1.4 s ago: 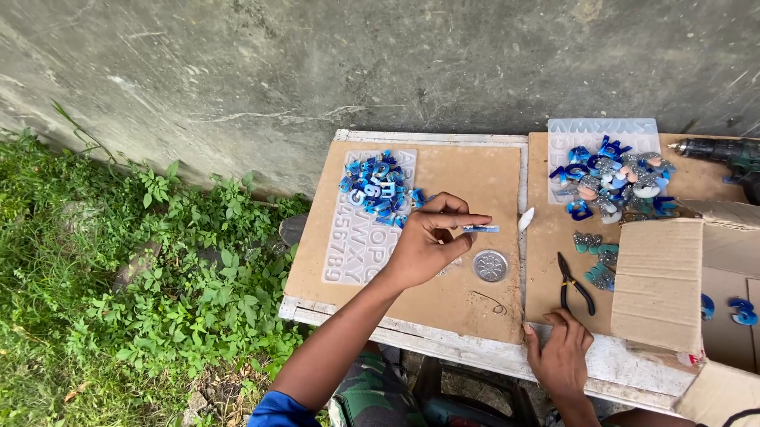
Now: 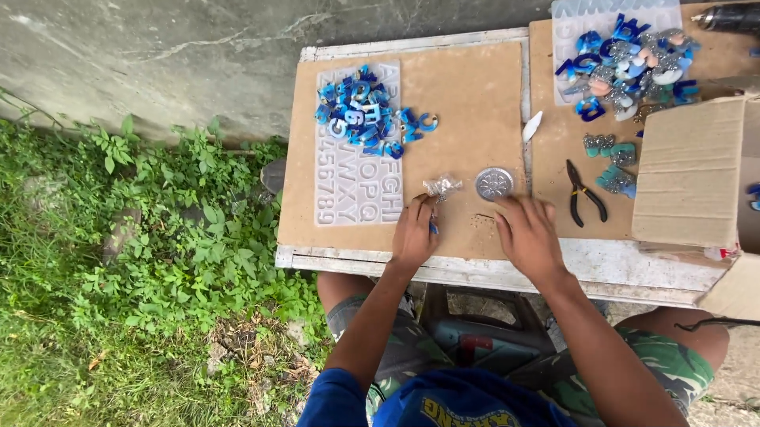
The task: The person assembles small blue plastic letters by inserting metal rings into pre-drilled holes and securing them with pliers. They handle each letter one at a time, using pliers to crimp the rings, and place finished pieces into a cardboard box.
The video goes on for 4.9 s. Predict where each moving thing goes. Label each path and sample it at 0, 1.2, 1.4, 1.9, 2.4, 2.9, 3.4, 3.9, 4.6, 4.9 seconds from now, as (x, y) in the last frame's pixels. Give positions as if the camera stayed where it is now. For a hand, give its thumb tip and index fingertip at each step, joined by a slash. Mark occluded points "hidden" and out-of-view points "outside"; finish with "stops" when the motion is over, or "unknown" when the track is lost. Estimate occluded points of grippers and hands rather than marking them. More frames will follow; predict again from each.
left hand: (431, 217)/(437, 197) (430, 215)/(430, 205) (429, 215)/(432, 204) (428, 215)/(430, 206) (430, 215)/(430, 206) (429, 216)/(431, 206) (432, 215)/(430, 209) (430, 216)/(429, 205) (451, 221)/(427, 214) (448, 222)/(432, 214)
right hand: (492, 214)/(496, 199) (444, 183)/(440, 182) (448, 180)/(446, 177) (465, 160)/(462, 161) (513, 206)/(513, 203) (514, 215)/(518, 214) (495, 189)/(495, 186) (491, 193)/(492, 194) stops

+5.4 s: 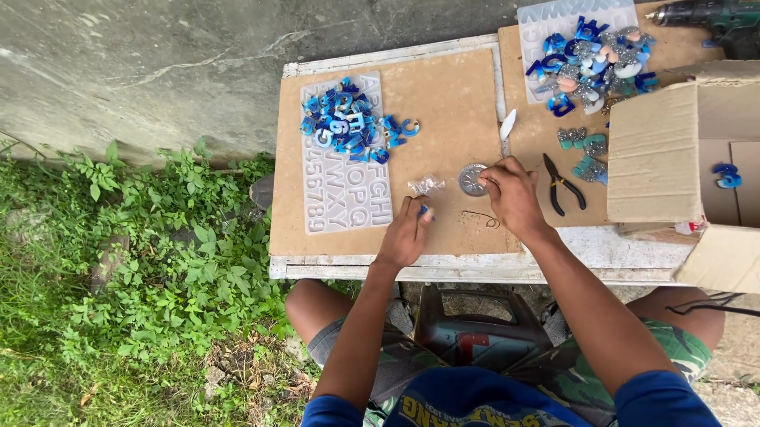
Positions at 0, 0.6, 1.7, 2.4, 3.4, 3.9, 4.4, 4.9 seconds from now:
blue resin letter K: (424, 211) (425, 222) (452, 215) (455, 217) (458, 208) (458, 214) (450, 209) (450, 209)
left hand: (428, 211)/(429, 204) (419, 204)/(432, 215) (437, 187)/(457, 204) (439, 189)/(458, 206) (458, 208)/(457, 211) (460, 220)/(453, 211) (437, 202)/(443, 209) (430, 186)/(451, 205)
right hand: (482, 183)/(481, 180) (469, 190)/(474, 188) (470, 202)/(467, 209) (468, 201)/(467, 212) (466, 203)/(461, 209) (462, 215)/(457, 213) (473, 194)/(465, 205) (460, 198)/(460, 201)

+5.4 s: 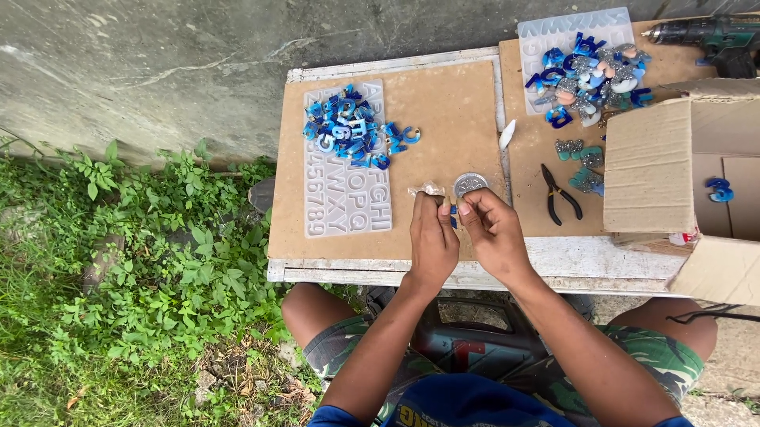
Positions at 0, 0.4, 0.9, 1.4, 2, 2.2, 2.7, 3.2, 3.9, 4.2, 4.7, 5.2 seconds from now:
black and yellow needle-nose pliers: (555, 191) (555, 191) (555, 191) (557, 193) (570, 181) (542, 196) (495, 220) (485, 221) (492, 221) stops
left hand: (440, 203)/(447, 211) (449, 213)/(446, 212) (444, 196)/(449, 195) (469, 230)/(453, 205) (461, 230)/(449, 201) (462, 228)/(451, 196) (459, 217)/(453, 200) (461, 219)/(454, 201) (452, 211)/(457, 202) (438, 192)/(460, 216) (450, 211)/(457, 201) (454, 218)/(434, 164)
right hand: (462, 205)/(459, 215) (460, 206)/(458, 218) (520, 200)/(553, 177) (537, 201)/(564, 199) (567, 178)/(550, 186) (547, 195)/(515, 202) (480, 226)/(472, 218) (475, 230)/(476, 230) (480, 231)/(486, 236) (481, 230)/(490, 234) (487, 227)/(487, 248) (489, 223)/(488, 248)

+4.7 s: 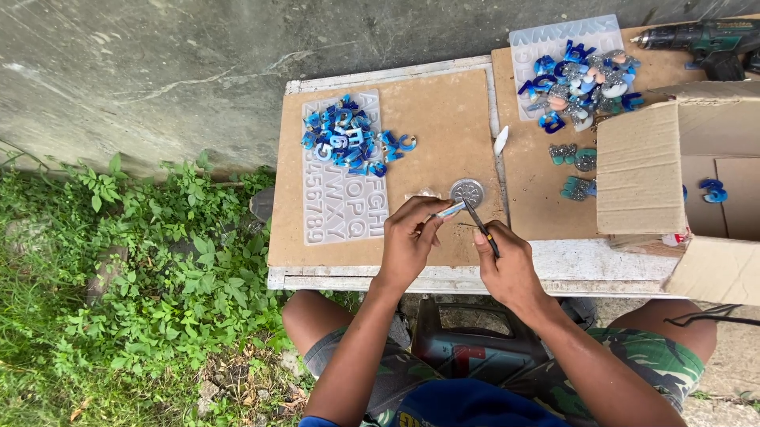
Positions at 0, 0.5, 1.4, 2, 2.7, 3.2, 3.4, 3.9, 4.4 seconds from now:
left hand: (444, 215)/(450, 206) (448, 223)/(427, 170) (442, 204)/(443, 187) (447, 207)/(434, 182) (425, 187)/(441, 194) (438, 206)/(454, 202) (438, 208)/(445, 195) (446, 210)/(440, 190) (460, 216)/(462, 190)

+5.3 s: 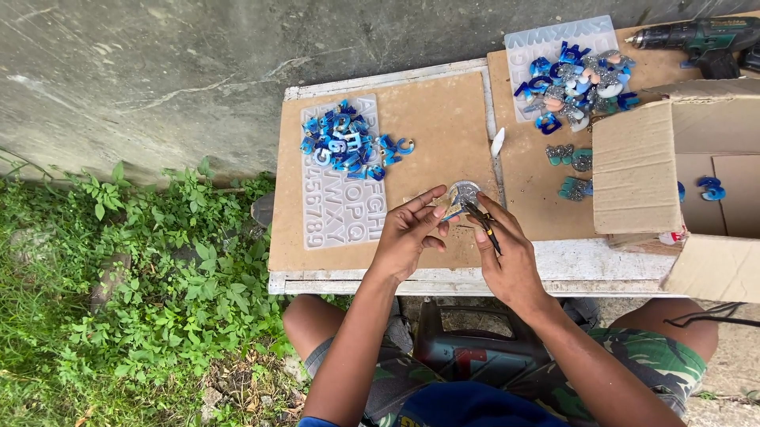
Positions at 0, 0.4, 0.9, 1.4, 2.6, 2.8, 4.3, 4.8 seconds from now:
left hand: (443, 210)/(444, 190) (441, 209)/(444, 193) (439, 208)/(442, 193) (443, 215)/(449, 203) (447, 212)/(455, 203) (450, 213)/(427, 190) (449, 205)/(441, 189) (453, 222)/(474, 203)
right hand: (480, 227)/(465, 219) (478, 232)/(478, 239) (479, 231)/(480, 240) (481, 232)/(489, 242) (478, 227)/(485, 258) (482, 223)/(487, 251) (485, 226)/(486, 252) (481, 227)/(483, 257)

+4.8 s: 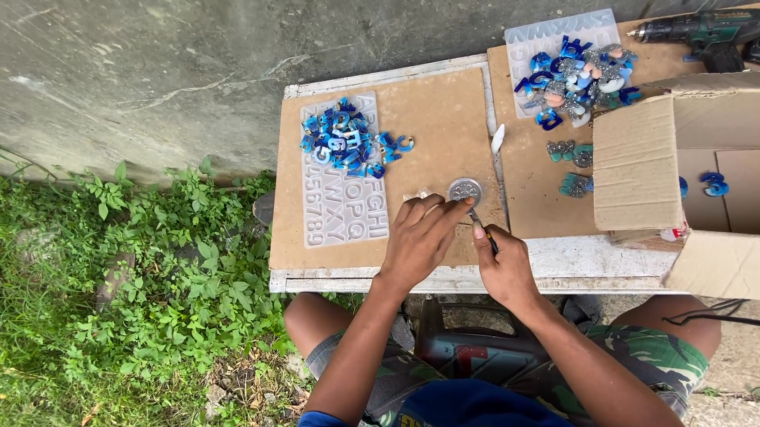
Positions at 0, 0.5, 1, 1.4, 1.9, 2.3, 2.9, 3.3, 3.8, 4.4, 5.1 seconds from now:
left hand: (451, 221)/(472, 202) (461, 226)/(441, 184) (457, 220)/(430, 170) (453, 208)/(428, 172) (428, 196)/(421, 172) (446, 214)/(444, 195) (446, 213)/(460, 198) (446, 199)/(453, 216) (452, 208)/(440, 198) (447, 211)/(446, 210) (437, 206)/(444, 192)
right hand: (479, 226)/(482, 255) (481, 227)/(483, 254) (482, 224)/(482, 251) (480, 226)/(482, 250) (485, 222)/(486, 247) (480, 225)/(485, 247) (479, 228)/(483, 253) (483, 225)/(486, 250) (479, 224)/(485, 250) (478, 224)/(482, 249) (481, 222)/(472, 233)

